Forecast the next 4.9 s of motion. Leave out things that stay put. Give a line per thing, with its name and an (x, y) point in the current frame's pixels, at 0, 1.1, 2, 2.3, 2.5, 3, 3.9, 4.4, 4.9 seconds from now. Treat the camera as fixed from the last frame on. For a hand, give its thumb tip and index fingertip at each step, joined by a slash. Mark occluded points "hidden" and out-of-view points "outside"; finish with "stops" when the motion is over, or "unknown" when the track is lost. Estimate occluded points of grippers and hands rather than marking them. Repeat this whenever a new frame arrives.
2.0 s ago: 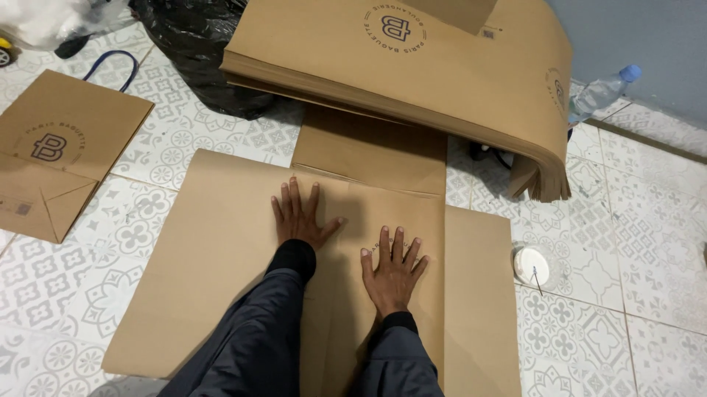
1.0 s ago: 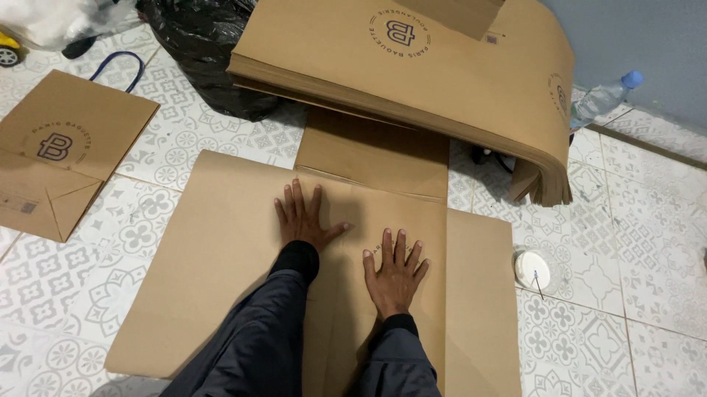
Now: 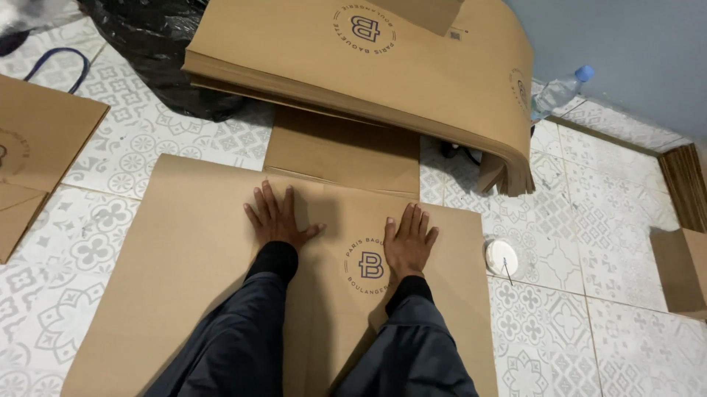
left hand: (320, 227)/(289, 187) (322, 230)/(289, 188) (323, 226)/(289, 188) (319, 225)/(288, 188) (321, 227)/(289, 186) (319, 258)/(310, 223) (314, 354)/(294, 306) (319, 354)/(293, 306) (318, 349)/(292, 305)
right hand: (390, 220)/(409, 208) (416, 312)/(425, 285) (390, 355)/(415, 330) (380, 305)/(401, 282) (397, 329)/(415, 305) (406, 356)/(424, 329) (406, 362)/(422, 334) (406, 367)/(422, 333) (402, 369)/(419, 335)

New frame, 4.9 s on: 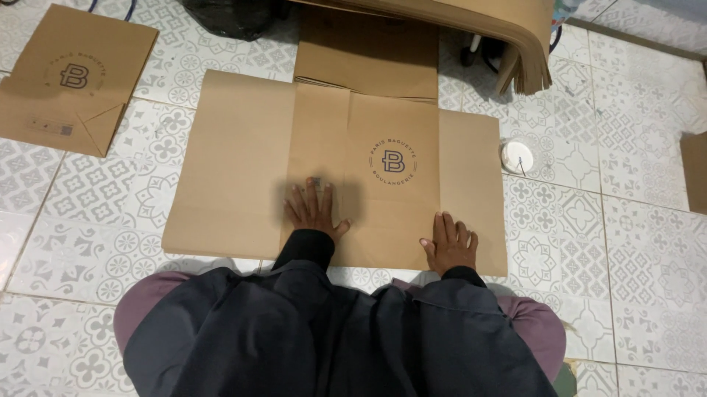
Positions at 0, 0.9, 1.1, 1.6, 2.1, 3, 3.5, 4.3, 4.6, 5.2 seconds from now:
folded brown paper bag sheet with logo: (362, 174) (362, 174) (362, 174) (362, 174) (362, 174) (362, 174) (357, 178) (327, 159) (328, 162) (322, 158)
small thin glue brush: (521, 167) (521, 167) (521, 167) (521, 167) (519, 170) (521, 172) (524, 163) (363, 103) stops
left hand: (350, 220)/(328, 186) (350, 221)/(328, 186) (350, 224)/(329, 187) (348, 224)/(327, 188) (352, 227)/(328, 187) (341, 223)/(326, 183) (251, 199)/(250, 161) (254, 180)/(250, 162) (248, 196)/(256, 167) (245, 190)/(250, 162)
right hand: (422, 240)/(437, 215) (440, 287)/(441, 263) (446, 271)/(445, 257) (471, 247)/(460, 244) (522, 174)/(525, 175) (533, 178)/(528, 178) (532, 160)/(533, 157) (370, 101)/(362, 96) stops

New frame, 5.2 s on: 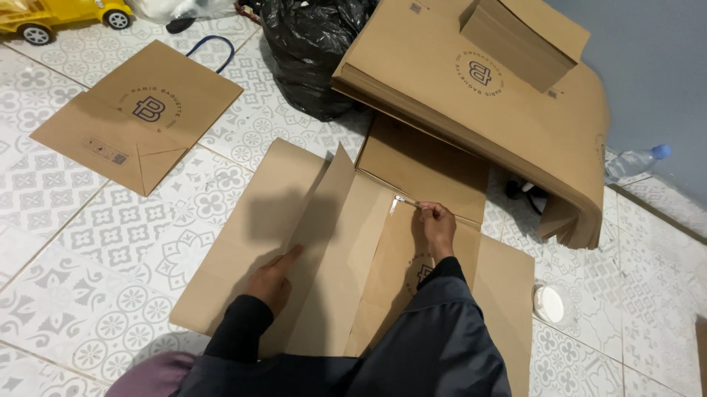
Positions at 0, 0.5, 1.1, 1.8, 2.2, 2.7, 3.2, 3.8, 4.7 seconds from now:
folded brown paper bag sheet with logo: (378, 266) (378, 268) (379, 271) (376, 274) (376, 275) (377, 275) (377, 276) (375, 278) (376, 293)
small thin glue brush: (410, 203) (404, 221) (406, 217) (394, 259) (400, 242) (393, 267) (390, 277) (379, 299) (380, 302)
left hand: (286, 276)/(299, 246) (299, 259)/(296, 243) (294, 262)/(298, 246) (288, 270)/(297, 245) (298, 254)/(293, 244) (282, 275)/(298, 246) (283, 274)/(299, 244) (283, 276)/(298, 244) (269, 323)/(287, 285)
right hand: (426, 209)/(420, 205) (421, 222)/(413, 219) (425, 224)/(418, 219) (409, 265)/(405, 261) (415, 250)/(412, 246) (408, 280)/(404, 278) (409, 286)/(405, 283) (397, 308)/(392, 305) (394, 305)/(390, 303)

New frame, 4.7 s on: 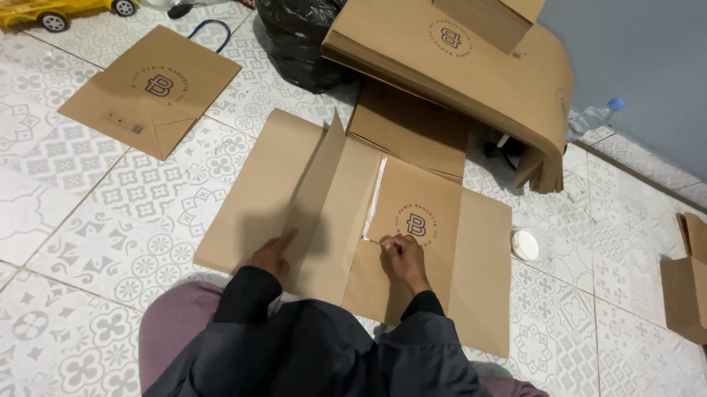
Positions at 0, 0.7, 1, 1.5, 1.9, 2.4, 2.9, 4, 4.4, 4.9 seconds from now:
folded brown paper bag sheet with logo: (371, 225) (374, 224) (374, 224) (381, 228) (387, 230) (386, 230) (387, 228) (371, 225) stops
small thin glue brush: (376, 241) (379, 230) (375, 249) (487, 249) (533, 255) (534, 254) (533, 262) (377, 248) (370, 259) (372, 251)
left hand: (281, 258)/(294, 227) (279, 264)/(292, 234) (277, 261)/(290, 231) (278, 253)/(287, 224) (280, 243)/(275, 205) (281, 241)/(276, 209) (282, 241)/(279, 208) (269, 254)/(276, 213) stops
right hand: (388, 245)/(385, 244) (390, 234)/(387, 233) (386, 253)/(382, 252) (496, 265)/(492, 256) (544, 262)/(537, 260) (541, 263)/(536, 262) (533, 266)/(534, 267) (390, 252)/(386, 250) (384, 262)/(380, 260) (386, 254)/(382, 252)

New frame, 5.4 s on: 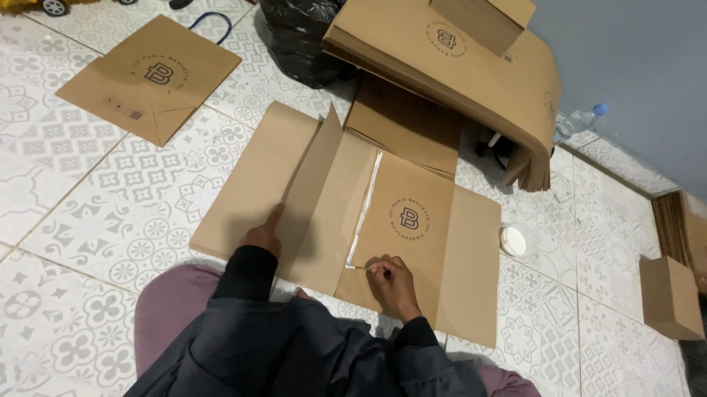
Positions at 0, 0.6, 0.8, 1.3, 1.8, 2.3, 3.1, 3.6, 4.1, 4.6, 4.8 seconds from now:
folded brown paper bag sheet with logo: (368, 216) (367, 217) (367, 217) (368, 218) (367, 217) (368, 218) (376, 217) (382, 219) (380, 220) (384, 225) (384, 225)
small thin glue brush: (360, 268) (359, 272) (355, 283) (353, 292) (354, 289) (356, 277) (388, 235) (519, 248) stops
left hand: (267, 241)/(277, 202) (267, 238)/(277, 202) (267, 238)/(277, 203) (272, 239)/(280, 204) (272, 239)/(280, 203) (285, 239)/(291, 212) (314, 230)/(312, 222) (321, 239)/(324, 231) (323, 244)/(327, 227) (343, 255)/(332, 222) (342, 259)/(333, 225)
right hand: (375, 271)/(372, 270) (374, 275)/(370, 274) (370, 287)/(367, 285) (370, 294)/(366, 292) (370, 292)/(367, 290) (373, 280)/(369, 278) (400, 250)/(398, 242) (518, 257)/(522, 256) (501, 276)/(516, 278) (369, 278)/(372, 259) (365, 280)/(369, 262)

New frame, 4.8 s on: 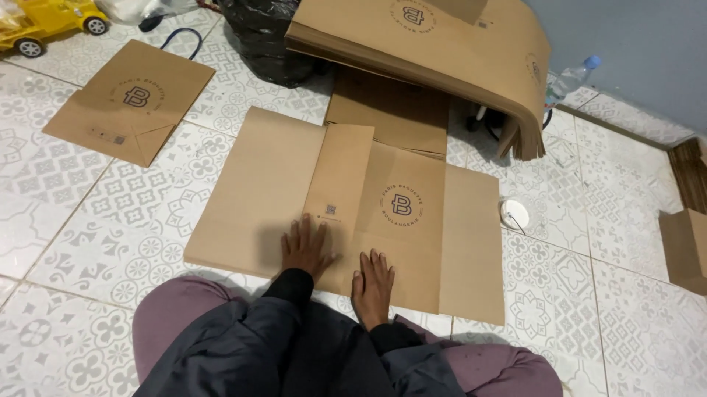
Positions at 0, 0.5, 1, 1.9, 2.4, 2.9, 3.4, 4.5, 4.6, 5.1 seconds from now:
left hand: (335, 255)/(323, 222) (340, 259)/(324, 227) (325, 252)/(324, 227) (325, 216)/(322, 186) (324, 214)/(321, 185) (325, 215)/(321, 185) (323, 215)/(320, 187) (327, 196)/(320, 168) (329, 187)/(326, 160) (332, 163)/(325, 135)
right hand: (360, 273)/(362, 254) (358, 270)/(363, 252) (337, 249)/(342, 231) (338, 248)/(344, 224) (336, 250)/(343, 226) (336, 240)/(341, 222) (333, 208)/(345, 190) stops

